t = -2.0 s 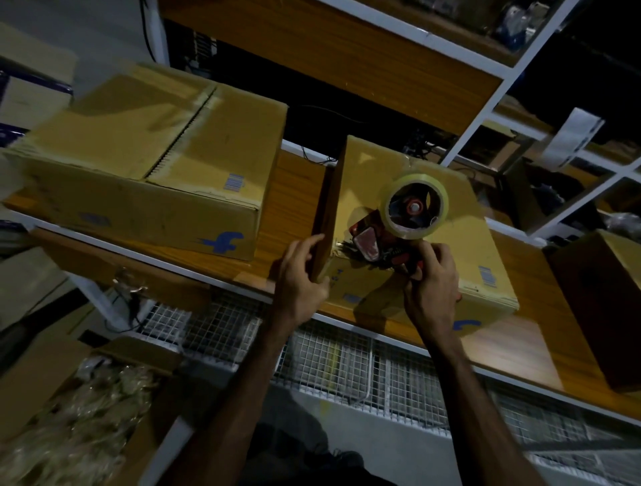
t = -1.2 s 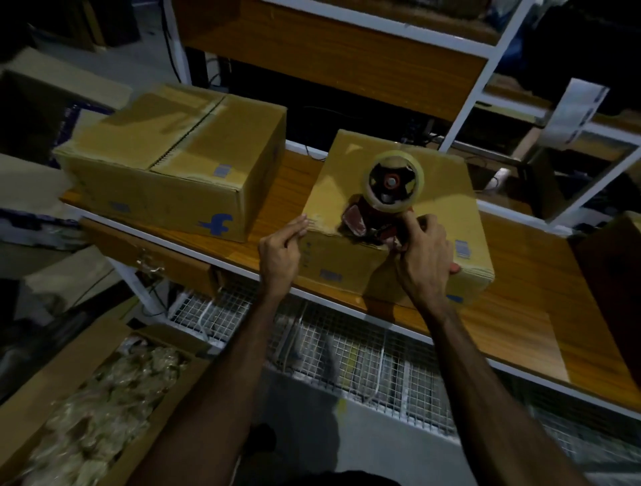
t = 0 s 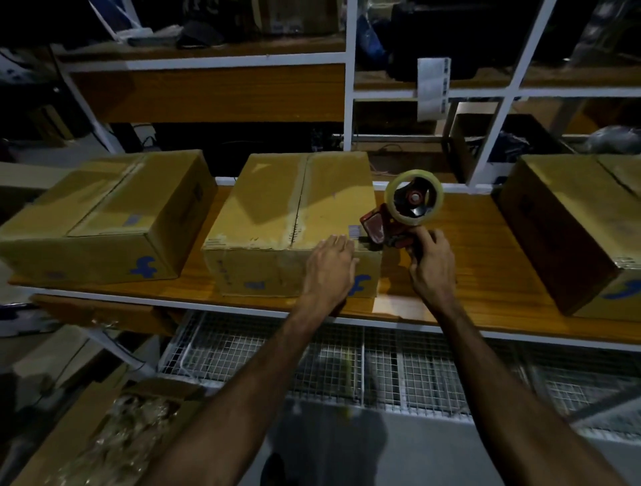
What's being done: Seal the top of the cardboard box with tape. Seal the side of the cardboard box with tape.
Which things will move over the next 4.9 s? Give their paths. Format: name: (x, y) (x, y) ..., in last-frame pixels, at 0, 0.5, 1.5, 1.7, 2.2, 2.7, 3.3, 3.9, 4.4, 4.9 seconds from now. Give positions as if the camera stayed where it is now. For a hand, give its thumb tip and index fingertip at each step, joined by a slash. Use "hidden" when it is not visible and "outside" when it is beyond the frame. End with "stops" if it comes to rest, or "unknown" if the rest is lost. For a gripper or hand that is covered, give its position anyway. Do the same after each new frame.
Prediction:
red tape dispenser with tape roll: (405, 214) (445, 224) (437, 248) (433, 241) (420, 246) (425, 253) stops
left hand: (358, 255)/(352, 239) (344, 256)/(345, 242) (347, 255)/(348, 242) (350, 254)/(348, 241) (356, 259)/(349, 239) (375, 257)/(376, 246) (375, 255)/(378, 248) (351, 264)/(371, 244) (345, 256)/(365, 244) (370, 253)/(367, 248)
right hand: (415, 255)/(409, 233) (459, 266)/(453, 240) (463, 279)/(452, 254) (443, 269)/(441, 251) (426, 267)/(425, 248) (388, 267)/(385, 247) (360, 261)/(382, 230) (378, 294)/(382, 247) (381, 272)/(380, 269) (373, 267)/(377, 269)

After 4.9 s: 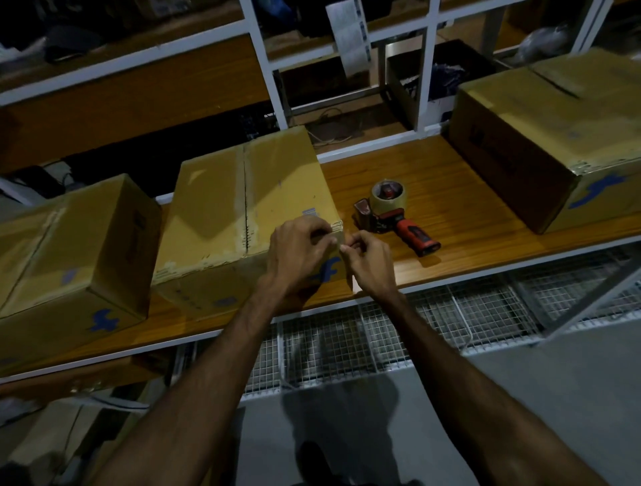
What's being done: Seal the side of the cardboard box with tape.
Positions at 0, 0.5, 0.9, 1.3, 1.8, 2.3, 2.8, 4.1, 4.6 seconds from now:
left hand: (334, 235)/(329, 230) (336, 241)/(326, 237) (275, 251)/(287, 227) (146, 301)/(159, 270) (144, 297)/(162, 268) (149, 292)/(161, 270) (159, 287)/(162, 273) (161, 279)/(158, 285) (160, 280)/(154, 284)
right hand: (343, 247)/(346, 249) (347, 251)/(346, 251) (324, 222)/(319, 220) (268, 236)/(260, 232) (228, 239)/(222, 240) (233, 240)/(226, 237) (225, 244)/(221, 242) (269, 251)/(282, 246) (324, 232)/(327, 222)

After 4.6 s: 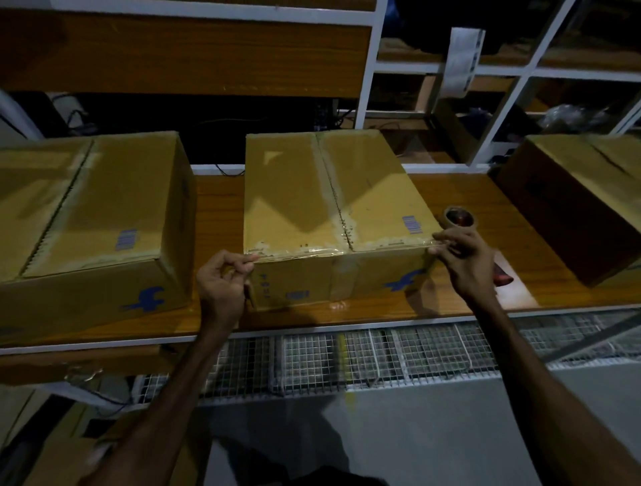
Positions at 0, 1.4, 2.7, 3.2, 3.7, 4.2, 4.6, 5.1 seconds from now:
cardboard box with blue logo: (335, 216) (335, 216) (328, 216) (331, 236) (316, 226) (309, 225) (323, 218) (333, 223)
left hand: (245, 266)/(245, 270) (362, 252)/(356, 225) (341, 145)/(314, 127) (374, 165)/(346, 143) (430, 201)/(393, 174) (443, 224)/(402, 187) (386, 285)/(408, 234) (276, 264)/(328, 255)
right hand: (431, 249)/(434, 239) (370, 245)/(367, 239) (367, 185)/(374, 204) (400, 217)/(411, 209) (360, 293)/(350, 284) (447, 232)/(438, 226) (436, 206)/(428, 196) (397, 222)/(397, 220)

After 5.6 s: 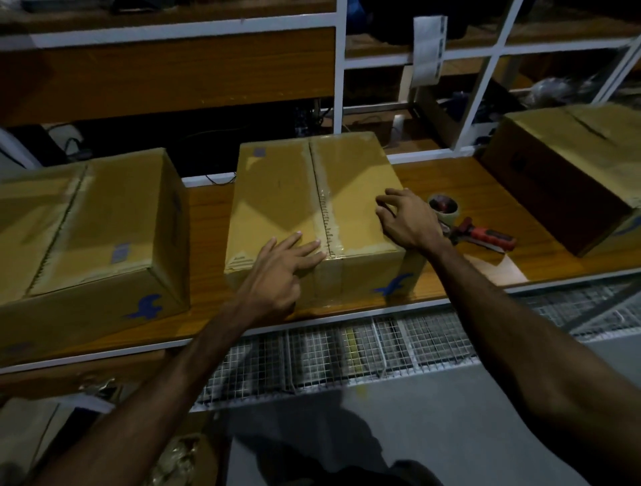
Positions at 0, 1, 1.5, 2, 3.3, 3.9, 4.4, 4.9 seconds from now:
red tape dispenser with tape roll: (459, 224) (441, 222) (445, 220) (472, 181) (372, 155) (297, 171) (301, 189) (302, 213)
left hand: (289, 278)/(323, 246) (404, 248)/(396, 227) (403, 241)/(393, 227) (434, 170)/(426, 213) (319, 225)/(324, 237) (195, 272)/(194, 287) (230, 285)/(231, 298) (244, 289)/(251, 302)
right hand: (379, 208)/(379, 200) (462, 234)/(457, 227) (462, 243)/(457, 222) (470, 222)/(484, 196) (368, 217)/(377, 183) (317, 223)/(300, 194) (322, 233)/(305, 208) (320, 255)/(310, 228)

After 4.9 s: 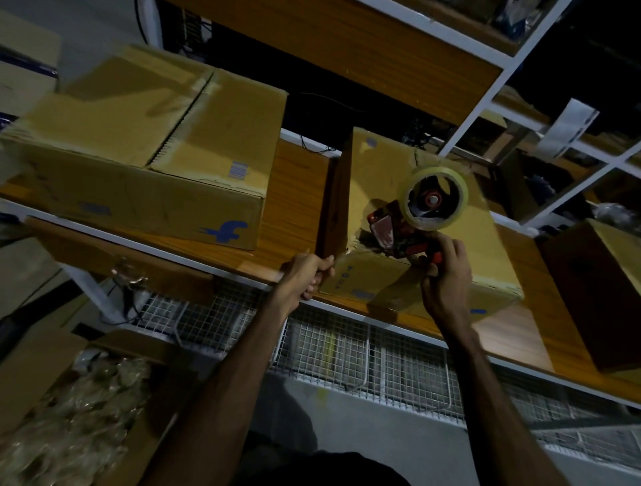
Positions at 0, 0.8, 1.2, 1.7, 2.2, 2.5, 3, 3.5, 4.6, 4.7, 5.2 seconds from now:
red tape dispenser with tape roll: (419, 218) (422, 216) (422, 216) (421, 217) (424, 221) (418, 219) (438, 219) (492, 239) (538, 256) (542, 256) (586, 281)
left hand: (330, 259)/(332, 274) (347, 257)/(350, 252) (342, 262)/(345, 263) (365, 263)/(363, 241) (352, 259)/(360, 251) (347, 258)/(355, 248) (353, 259)/(357, 246) (357, 260)/(359, 246) (486, 289)/(488, 275) (481, 287)/(483, 273) (477, 283)/(481, 269)
right hand: (433, 265)/(429, 236) (433, 268)/(430, 235) (429, 263)/(431, 234) (431, 267)/(430, 237) (437, 267)/(437, 238) (437, 267)/(435, 235) (447, 268)/(450, 239) (513, 283)/(508, 255) (536, 299)/(545, 275) (540, 297)/(549, 274) (602, 323)/(602, 299)

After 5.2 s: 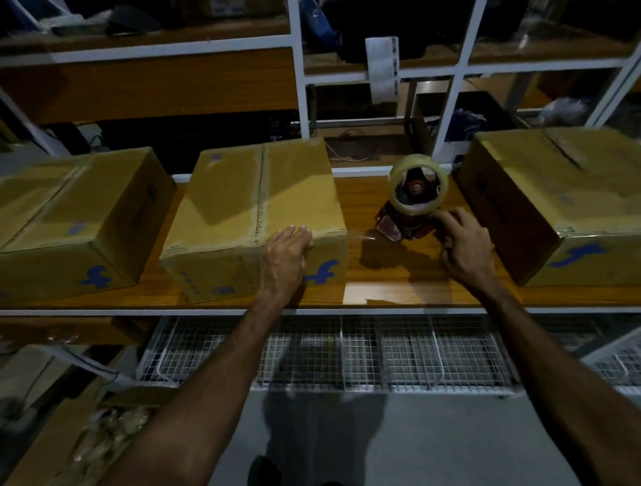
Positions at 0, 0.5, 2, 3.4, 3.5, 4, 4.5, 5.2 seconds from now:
red tape dispenser with tape roll: (413, 202) (383, 220) (376, 210) (405, 226) (401, 233) (391, 234) (398, 239) (398, 239)
left hand: (304, 245)/(304, 231) (302, 245)/(304, 231) (303, 242)/(306, 233) (298, 246)/(297, 230) (302, 246)/(300, 229) (313, 250)/(318, 228) (314, 247)/(319, 228) (302, 244)/(311, 220)
right hand: (446, 237)/(433, 213) (422, 248)/(400, 226) (404, 236)/(381, 206) (407, 249)/(407, 231) (405, 255)/(402, 240) (392, 255)/(404, 238) (340, 251)/(335, 254) (351, 218)/(350, 218)

